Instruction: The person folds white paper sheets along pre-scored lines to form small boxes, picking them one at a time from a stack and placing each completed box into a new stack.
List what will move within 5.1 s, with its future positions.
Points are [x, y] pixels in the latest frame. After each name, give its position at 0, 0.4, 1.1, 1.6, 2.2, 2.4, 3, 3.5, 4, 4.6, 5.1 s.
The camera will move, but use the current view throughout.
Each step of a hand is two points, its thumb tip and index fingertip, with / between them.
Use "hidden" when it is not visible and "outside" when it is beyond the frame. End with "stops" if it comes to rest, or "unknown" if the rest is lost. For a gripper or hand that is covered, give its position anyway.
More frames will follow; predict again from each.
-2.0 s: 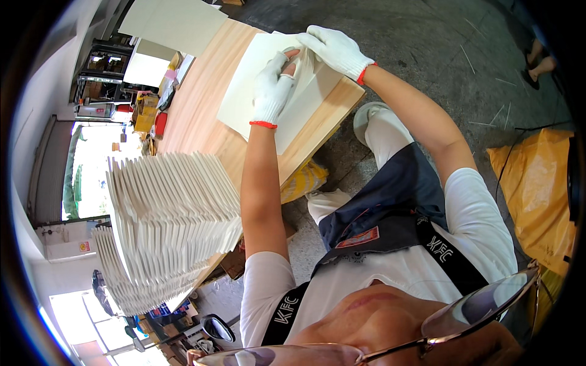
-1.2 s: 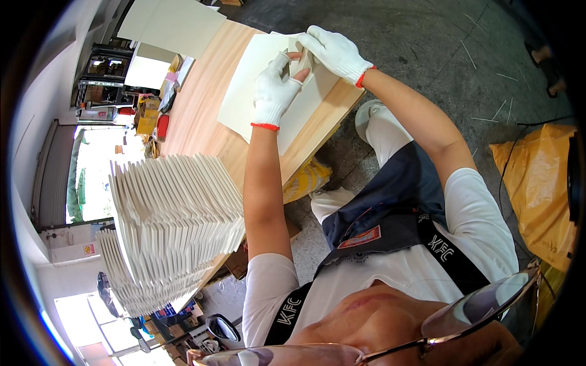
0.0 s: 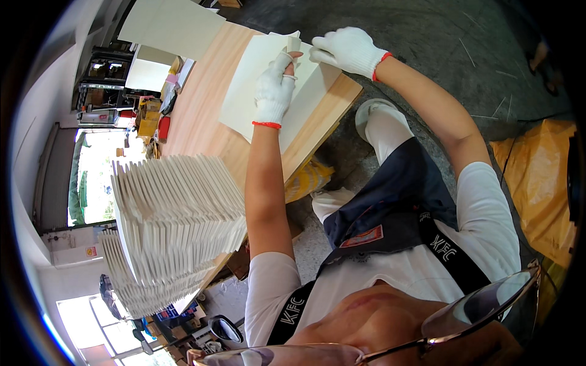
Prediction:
bundle of white paper sheets: [262, 81] [263, 79] [261, 82] [296, 109] [101, 215] [106, 219] [109, 223] [118, 235] hidden hidden hidden
bundle of white paper sheets: hidden hidden hidden hidden [274, 78] [274, 78] [274, 78] [274, 78] [266, 84] stops
left hand: [292, 65]/[298, 53] [303, 70]/[300, 57] [304, 70]/[290, 42] [273, 165]/[284, 144] [114, 252]/[111, 239] [114, 242]/[113, 236] [112, 253]/[116, 239] [258, 129]/[251, 107] [291, 70]/[292, 62] [296, 72]/[289, 55] [301, 74]/[293, 58]
right hand: [313, 52]/[322, 46] [302, 40]/[313, 45] [299, 36]/[306, 55] [353, 63]/[352, 75] [366, 78]/[350, 93] [366, 80]/[351, 94] [369, 82]/[354, 97] [325, 46]/[328, 44] [289, 52]/[307, 44] [305, 47]/[295, 41] [309, 49]/[295, 40]

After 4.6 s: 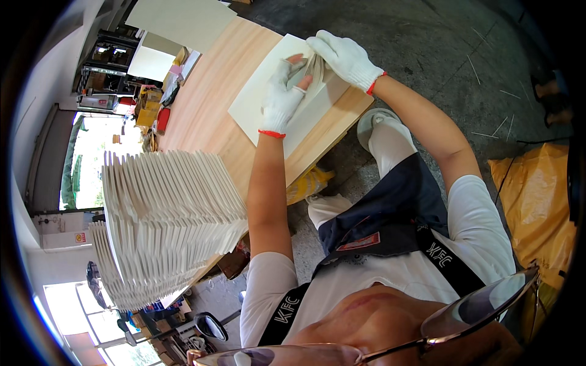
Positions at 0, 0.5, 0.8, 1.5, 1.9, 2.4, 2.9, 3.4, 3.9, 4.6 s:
left hand: [308, 77]/[301, 59] [312, 79]/[305, 62] [304, 71]/[303, 56] [310, 77]/[306, 56] [308, 78]/[310, 60] [311, 79]/[311, 63] [313, 77]/[311, 54] [309, 65]/[302, 48] [315, 78]/[307, 58] [304, 70]/[307, 57]
right hand: [319, 52]/[308, 45] [322, 54]/[309, 44] [321, 54]/[308, 45] [320, 53]/[307, 46] [315, 52]/[311, 43] [317, 52]/[325, 52] [323, 51]/[326, 52] [322, 49]/[328, 54] [320, 47]/[326, 52] [330, 59]/[343, 60]

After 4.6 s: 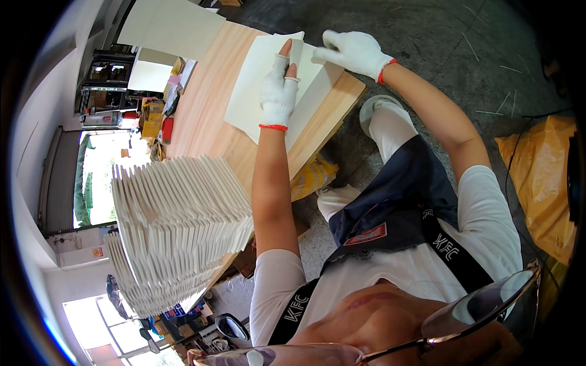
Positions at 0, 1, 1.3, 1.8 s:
right hand: [318, 51]/[332, 51] [308, 42]/[313, 44] [308, 42]/[315, 44] [306, 35]/[310, 49]

